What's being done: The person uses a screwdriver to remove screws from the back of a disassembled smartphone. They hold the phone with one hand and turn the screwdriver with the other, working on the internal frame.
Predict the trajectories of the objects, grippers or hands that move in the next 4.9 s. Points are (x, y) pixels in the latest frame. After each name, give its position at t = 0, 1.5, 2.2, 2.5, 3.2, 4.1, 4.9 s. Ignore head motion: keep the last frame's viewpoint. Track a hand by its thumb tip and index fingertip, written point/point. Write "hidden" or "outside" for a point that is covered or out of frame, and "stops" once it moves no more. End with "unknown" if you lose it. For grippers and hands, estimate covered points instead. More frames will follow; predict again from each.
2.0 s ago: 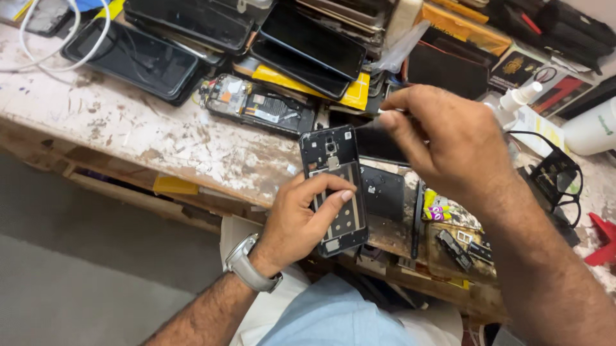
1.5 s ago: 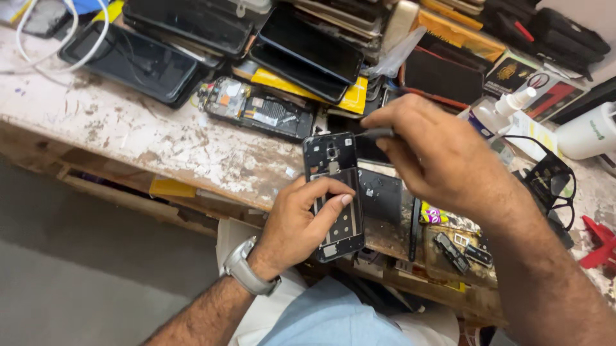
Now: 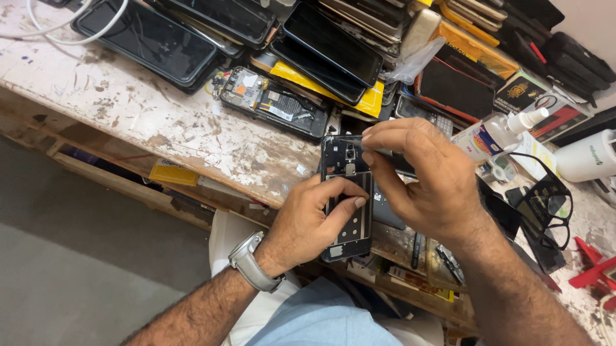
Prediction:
black smartphone with exposed internal frame: (346, 197) (348, 208) (357, 213) (361, 214) (377, 215) (391, 200) (397, 201)
silver precision screwdriver: (360, 140) (367, 152) (361, 164) (380, 152) (409, 175) (476, 207) (468, 218)
left hand: (358, 202)/(359, 197) (360, 212)/(360, 207) (368, 215)/(368, 210) (371, 215)/(372, 210) (388, 217)/(389, 210) (403, 200)/(403, 196) (411, 203)/(414, 199)
right hand: (369, 156)/(373, 141) (367, 169)/(389, 153) (368, 177)/(367, 157) (373, 169)/(374, 144) (399, 178)/(405, 156) (465, 213)/(496, 198) (457, 224)/(474, 209)

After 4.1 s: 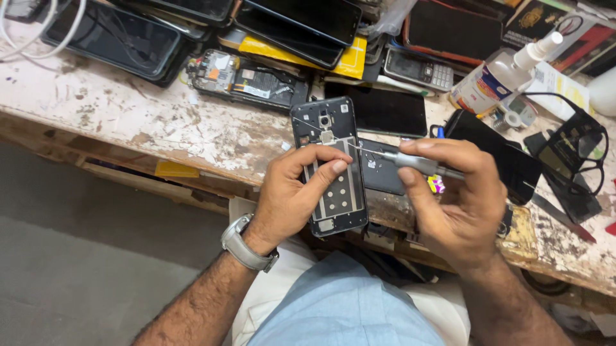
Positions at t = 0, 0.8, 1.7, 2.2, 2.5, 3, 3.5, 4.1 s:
black smartphone with exposed internal frame: (329, 166) (333, 166) (332, 162) (327, 158) (328, 157) (327, 157) (323, 155) (320, 151)
silver precision screwdriver: (412, 161) (411, 174) (494, 181) (407, 159) (405, 152) (418, 148) (383, 140) hidden
left hand: (340, 164)/(344, 160) (347, 166)/(354, 162) (343, 163)/(348, 160) (344, 162)/(349, 159) (344, 159)/(347, 155) (336, 154)/(344, 152) (334, 157)/(339, 155) (328, 152)/(339, 149)
right hand: (404, 170)/(430, 147) (402, 183)/(415, 163) (500, 178)/(532, 160) (403, 156)/(423, 145) (410, 146)/(428, 141) (400, 152)/(403, 127) (357, 159)/(357, 153) (397, 215)/(398, 204)

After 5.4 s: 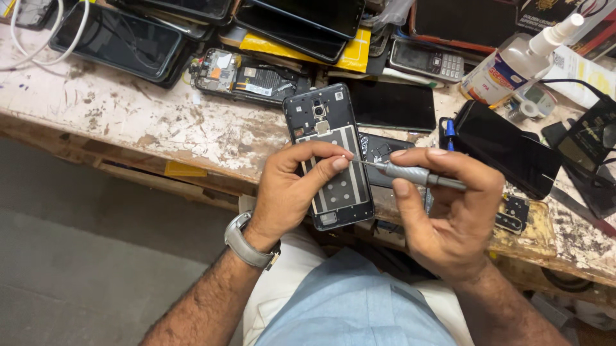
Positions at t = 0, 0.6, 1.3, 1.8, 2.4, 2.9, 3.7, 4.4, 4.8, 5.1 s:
black smartphone with exposed internal frame: (328, 157) (330, 154) (329, 156) (328, 158) (323, 162) (315, 164) (305, 169) (304, 170) (309, 171) (303, 171)
silver precision screwdriver: (410, 174) (407, 169) (407, 171) (406, 170) (406, 152) (380, 138) (317, 125) (292, 123) (273, 121) (268, 115)
left hand: (341, 162)/(348, 157) (343, 160)/(350, 156) (343, 161)/(350, 156) (343, 162)/(351, 150) (326, 158)/(271, 83) (321, 159)/(259, 83) (312, 166)/(252, 85) (314, 165)/(251, 87) (313, 167)/(253, 91) (313, 165)/(243, 86)
right hand: (398, 185)/(439, 155) (391, 181)/(425, 148) (393, 181)/(428, 151) (396, 181)/(432, 151) (396, 162)/(429, 133) (372, 148)/(391, 115) (319, 132)/(318, 106) (291, 146)/(270, 113) (284, 135)/(262, 104) (274, 126)/(256, 91)

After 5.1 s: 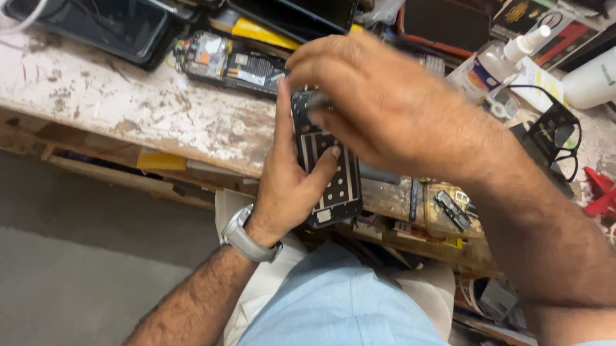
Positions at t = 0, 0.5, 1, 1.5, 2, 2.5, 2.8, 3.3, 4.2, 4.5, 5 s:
black smartphone with exposed internal frame: (326, 158) (328, 158) (330, 164) (328, 141) (337, 138) (338, 144) (336, 143) (335, 139) (334, 141) (339, 143) (336, 151)
silver precision screwdriver: (316, 100) (319, 89) (310, 109) (427, 135) (419, 143) (425, 135) (414, 135) (409, 140) (403, 141) (412, 134) (400, 110)
left hand: (333, 153)/(275, 72) (336, 154)/(278, 75) (334, 158)/(281, 84) (330, 137)/(275, 63) (348, 135)/(300, 57) (351, 138)/(353, 135) (352, 137)/(356, 119) (347, 136)/(352, 131) (346, 138)/(352, 132) (349, 140)/(326, 77) (340, 149)/(297, 65)
right hand: (318, 111)/(308, 76) (314, 110)/(308, 81) (310, 117)/(297, 84) (417, 137)/(426, 113) (413, 148)/(419, 130) (417, 142)/(442, 124) (406, 144)/(428, 125) (400, 144)/(425, 128) (393, 144)/(414, 129) (400, 139)/(424, 125) (392, 116)/(410, 97)

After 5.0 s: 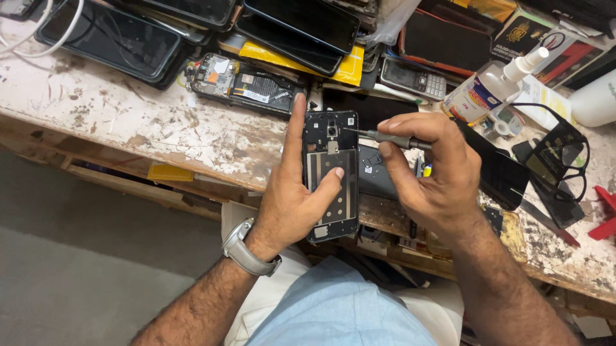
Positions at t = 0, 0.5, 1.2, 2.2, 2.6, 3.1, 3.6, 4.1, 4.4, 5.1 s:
silver precision screwdriver: (391, 138) (384, 135) (370, 116) (372, 123) (431, 147) (432, 165) (419, 170) (414, 174) (413, 174) (426, 149)
left hand: (334, 173)/(293, 95) (333, 174)/(295, 95) (333, 176)/(291, 95) (335, 176)/(289, 97) (332, 170)/(283, 92) (345, 167)/(348, 132) (362, 171)/(361, 158) (353, 167)/(354, 159) (353, 165)/(354, 159) (352, 171)/(355, 164)
right hand: (383, 143)/(399, 127) (371, 139)/(378, 125) (371, 127)/(370, 99) (373, 132)/(371, 103) (422, 148)/(436, 131) (426, 167)/(440, 155) (413, 178)/(437, 161) (407, 180)/(429, 165) (405, 181)/(426, 167) (418, 158)/(446, 143)

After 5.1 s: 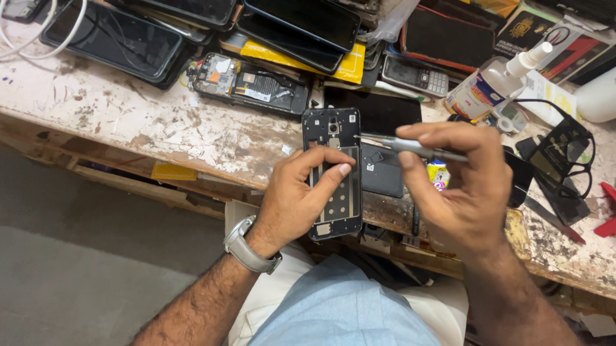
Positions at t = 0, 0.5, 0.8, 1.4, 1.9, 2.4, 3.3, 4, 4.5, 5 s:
silver precision screwdriver: (412, 147) (365, 118) (362, 117) (351, 110) (340, 102) (339, 113) (390, 119) (390, 164) (388, 167) (366, 133)
left hand: (344, 168)/(348, 163) (336, 168)/(338, 162) (334, 170)/(338, 162) (332, 173)/(338, 167) (332, 173)/(338, 167) (336, 170)/(342, 163) (335, 166)/(345, 164) (334, 158)/(342, 154) (335, 157)/(343, 154) (330, 166)/(342, 146)
right hand: (405, 156)/(430, 141) (359, 127)/(380, 109) (357, 126)/(374, 107) (348, 135)/(333, 116) (337, 118)/(333, 92) (338, 112)/(338, 92) (374, 125)/(383, 105) (380, 171)/(394, 151) (380, 172)/(389, 153) (357, 138)/(361, 118)

